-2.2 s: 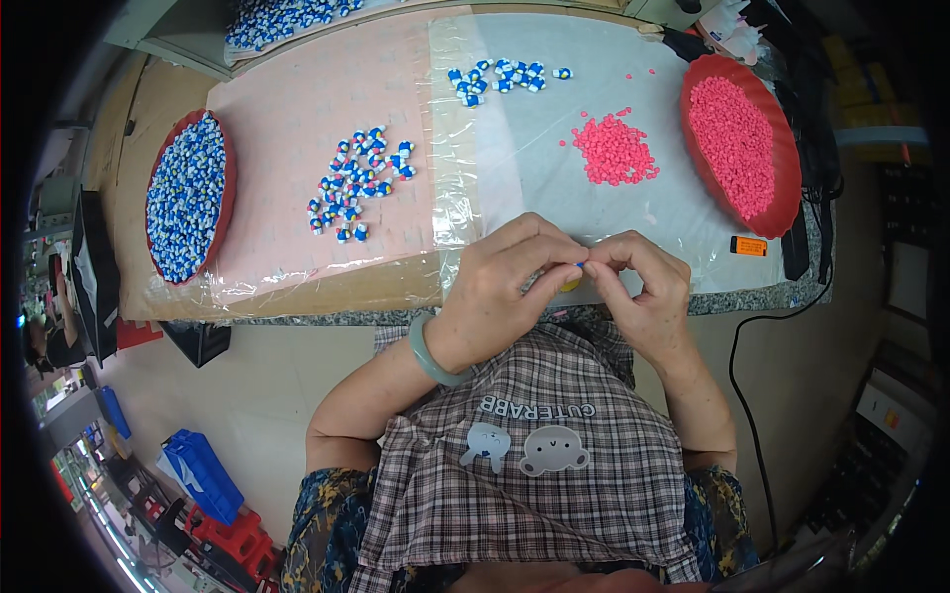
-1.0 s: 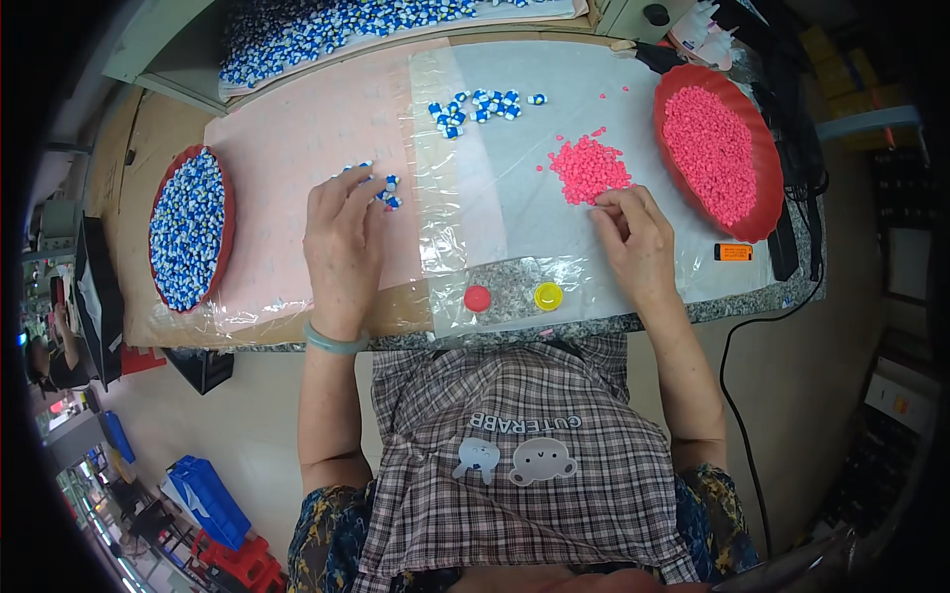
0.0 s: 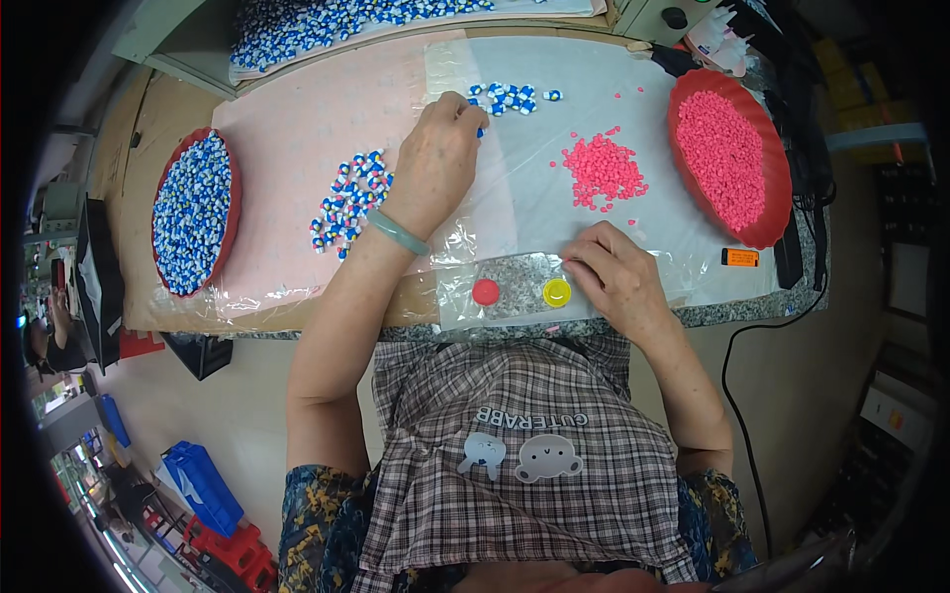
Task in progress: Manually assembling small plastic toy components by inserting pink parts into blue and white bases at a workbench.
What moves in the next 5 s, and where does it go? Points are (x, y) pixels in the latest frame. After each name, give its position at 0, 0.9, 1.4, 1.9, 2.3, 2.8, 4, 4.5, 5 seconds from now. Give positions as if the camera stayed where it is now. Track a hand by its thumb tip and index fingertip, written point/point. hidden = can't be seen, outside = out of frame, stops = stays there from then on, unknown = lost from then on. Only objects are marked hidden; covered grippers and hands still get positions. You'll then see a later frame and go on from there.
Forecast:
blue and white toy base: (481, 133) (500, 153) (525, 216) (551, 288) (552, 281) hidden (549, 277) (557, 278) (556, 283)
small pink plastic part: hidden (605, 249) (594, 283) (582, 284) (583, 275) hidden (586, 290) (568, 282) hidden
left hand: (474, 140)/(481, 127) (495, 168)/(496, 151) (543, 271)/(547, 264) (574, 289)/(571, 282) (574, 284)/(569, 279) (540, 261)/(540, 250) (542, 284)/(553, 263) (551, 290)/(555, 269) (551, 287)/(558, 270)
right hand: (577, 264)/(574, 253) (608, 249)/(601, 241) (600, 283)/(606, 260) (584, 287)/(590, 273) (586, 280)/(588, 275) (588, 291)/(588, 294) (587, 289)/(590, 294) (574, 280)/(573, 284) (565, 283)/(572, 284)

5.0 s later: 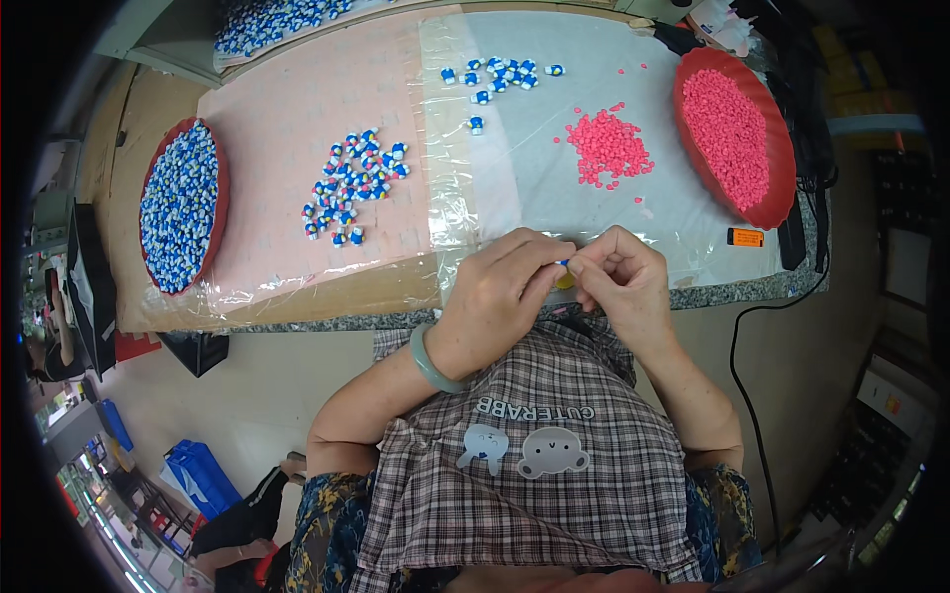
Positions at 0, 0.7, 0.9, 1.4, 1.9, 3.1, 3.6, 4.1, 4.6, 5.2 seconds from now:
blue and white toy base: (475, 123) (475, 123) (475, 123) (479, 124) (473, 135) (517, 233) (541, 240) (557, 248) (561, 253) hidden
small pink plastic part: hidden hidden hidden hidden (583, 276) hidden (591, 267) (568, 253) hidden hidden
left hand: (558, 268)/(565, 250) (370, 171)/(375, 154) (390, 156)/(393, 138) (474, 133)/(481, 121) (466, 137)/(479, 127) (515, 245)/(524, 222) (535, 251)/(536, 226) (550, 257)/(553, 235) (552, 259)/(558, 245) (376, 181)/(375, 164)
right hand: (572, 263)/(579, 264) (640, 205)/(649, 203) (647, 202)/(654, 202) (650, 198)/(656, 199) (585, 276)/(591, 284) (582, 277)/(587, 285) (595, 264)/(595, 273) (574, 250)/(574, 259) (572, 250)/(573, 256) (636, 194)/(636, 184)

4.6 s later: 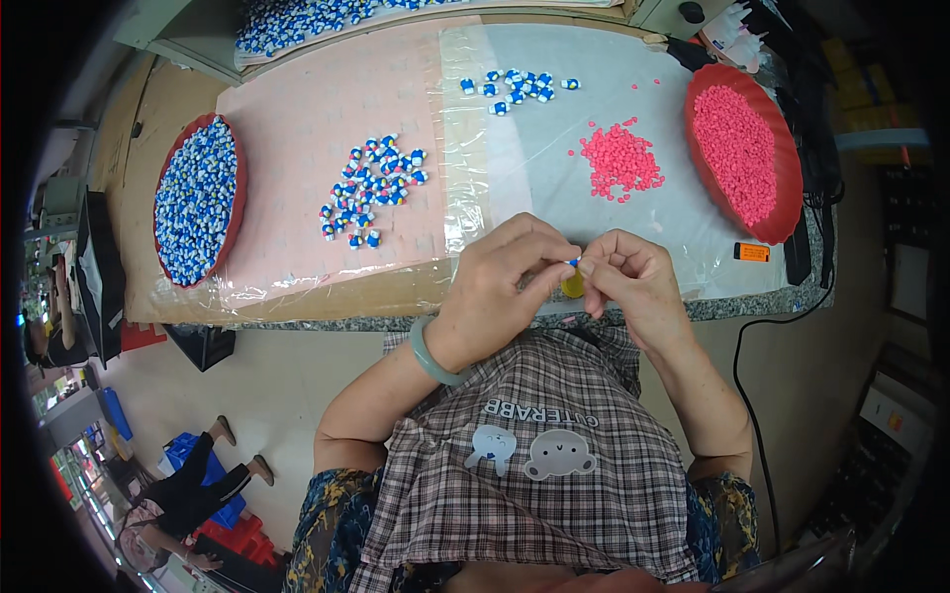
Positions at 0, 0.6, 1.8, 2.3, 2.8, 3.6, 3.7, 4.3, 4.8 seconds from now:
blue and white toy base: (499, 108) (499, 108) hidden (592, 244) (601, 251) (569, 242) (564, 241) (555, 250) (559, 253)
small pink plastic part: hidden hidden hidden hidden hidden (616, 277) (607, 283) (602, 286) (598, 288)
left hand: (565, 269)/(570, 256) (396, 186)/(395, 169) (589, 213)/(595, 203) (606, 263)/(599, 256) (613, 267)/(603, 260) (570, 255)/(577, 240) (562, 250)/(569, 232) (550, 261)/(562, 243) (553, 264)/(563, 244)
right hand: (584, 261)/(584, 267) (647, 208)/(647, 198) (640, 198)/(638, 194) (627, 234)/(630, 227) (634, 241)/(635, 241) (623, 268)/(622, 274) (609, 279)/(610, 287) (592, 287)/(594, 292) (603, 282)/(604, 291)

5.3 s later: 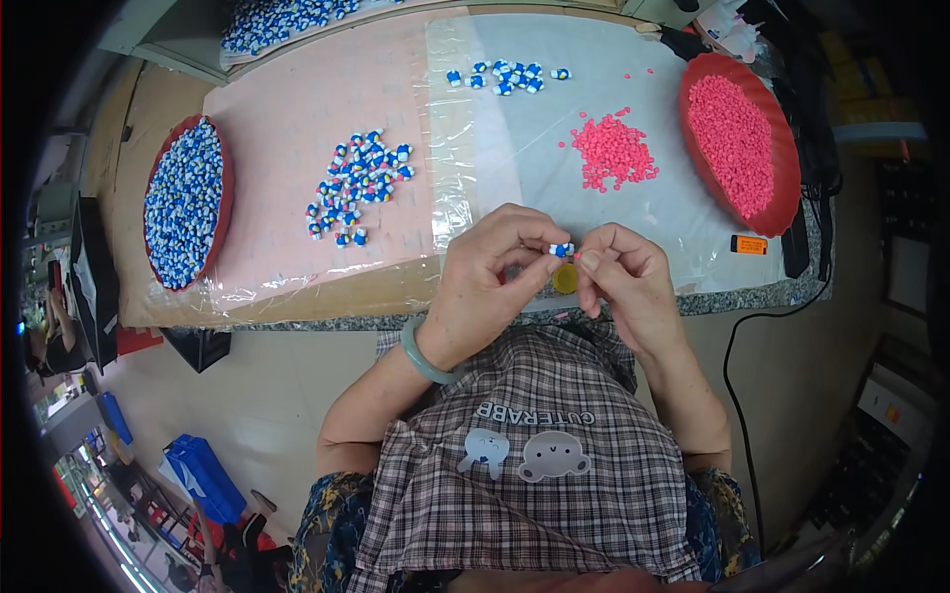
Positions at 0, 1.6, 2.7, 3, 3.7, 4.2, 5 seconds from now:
blue and white toy base: (560, 74) (560, 74) (533, 241) (553, 329) (541, 334) (550, 326) (516, 288)
left hand: (550, 264)/(558, 239) (501, 113)/(514, 95) (531, 253)/(538, 236) (558, 343)/(564, 326) (555, 344)/(552, 333) (563, 336)/(560, 324) (509, 294)/(524, 273)
right hand: (585, 251)/(580, 259) (616, 201)/(615, 188) (623, 237)/(623, 232) (582, 332)/(588, 317) (565, 342)/(569, 330) (574, 333)/(576, 328) (587, 288)/(591, 291)

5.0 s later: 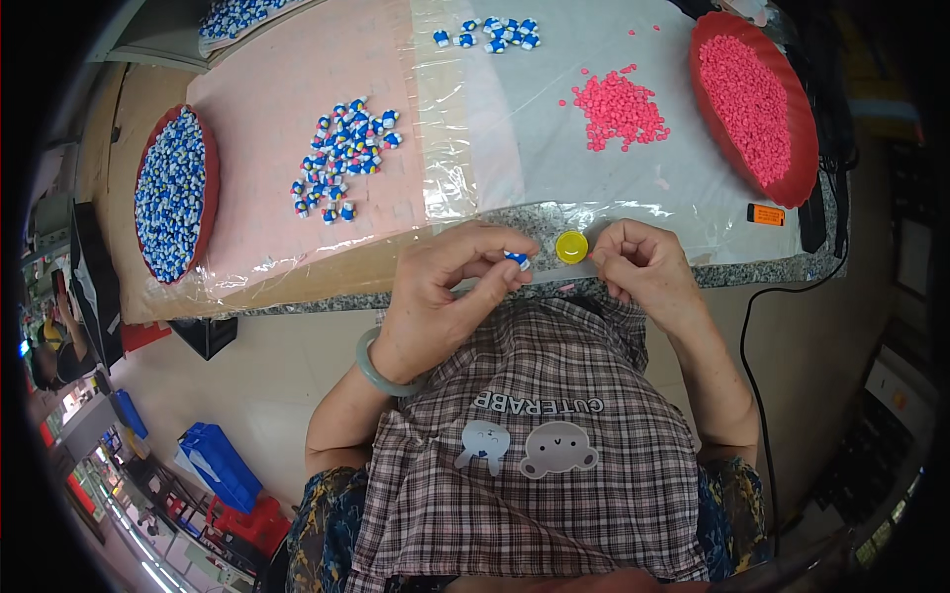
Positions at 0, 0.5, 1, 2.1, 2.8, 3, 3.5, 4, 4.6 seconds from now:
blue and white toy base: (517, 259) (521, 264) (531, 261) (583, 251) (577, 243) (578, 241) (579, 244) (575, 252) hidden
left hand: (509, 266)/(525, 243) (511, 272)/(527, 251) (515, 272)/(536, 249) (571, 264)/(579, 240) (564, 247)/(578, 227) (570, 251)/(581, 226) (574, 256)/(577, 232) (572, 260)/(575, 235) (388, 127)/(389, 100)
right hand: (595, 258)/(599, 261) (597, 256)/(597, 258) (595, 252)/(599, 256) (608, 251)/(603, 258) (611, 252)/(606, 260) (602, 249)/(599, 253) (594, 242)/(594, 246) (584, 248)/(592, 253) (629, 153)/(642, 148)

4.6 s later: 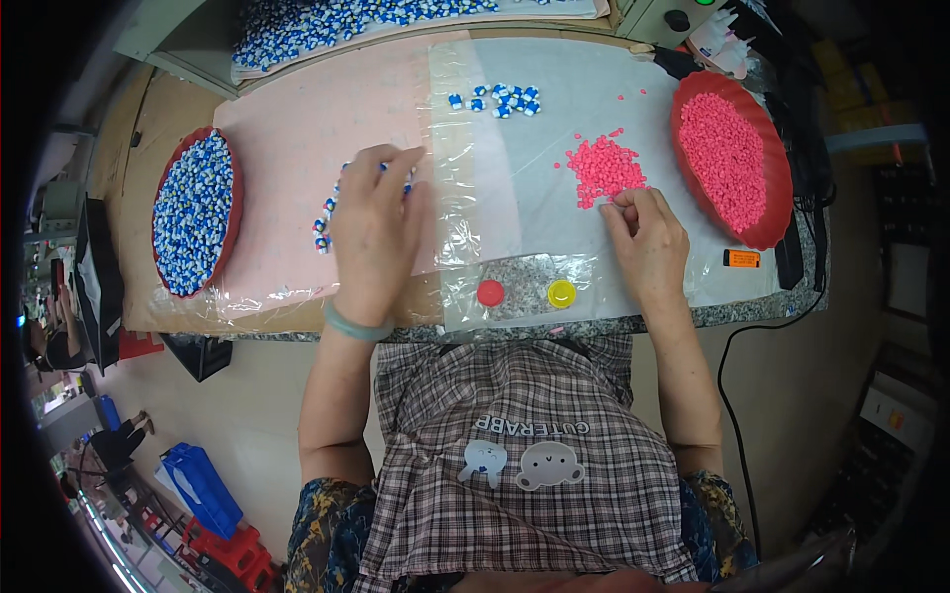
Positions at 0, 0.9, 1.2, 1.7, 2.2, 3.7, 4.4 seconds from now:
blue and white toy base: hidden hidden (557, 222) (570, 260) (562, 263) (548, 264) (563, 279)
small pink plastic part: hidden hidden (605, 235) (592, 267) (585, 264) hidden (591, 286)
left hand: (407, 180)/(410, 157) (531, 122)/(543, 110) (560, 232)/(568, 223) (582, 268)/(580, 258) (578, 272)/(574, 266) (543, 275)/(554, 256) (554, 290)/(563, 265)
right hand: (615, 209)/(626, 204) (614, 223)/(615, 216) (611, 240)/(615, 234) (599, 268)/(607, 253) (589, 267)/(592, 258) (582, 301)/(584, 302) (596, 278)/(592, 288)

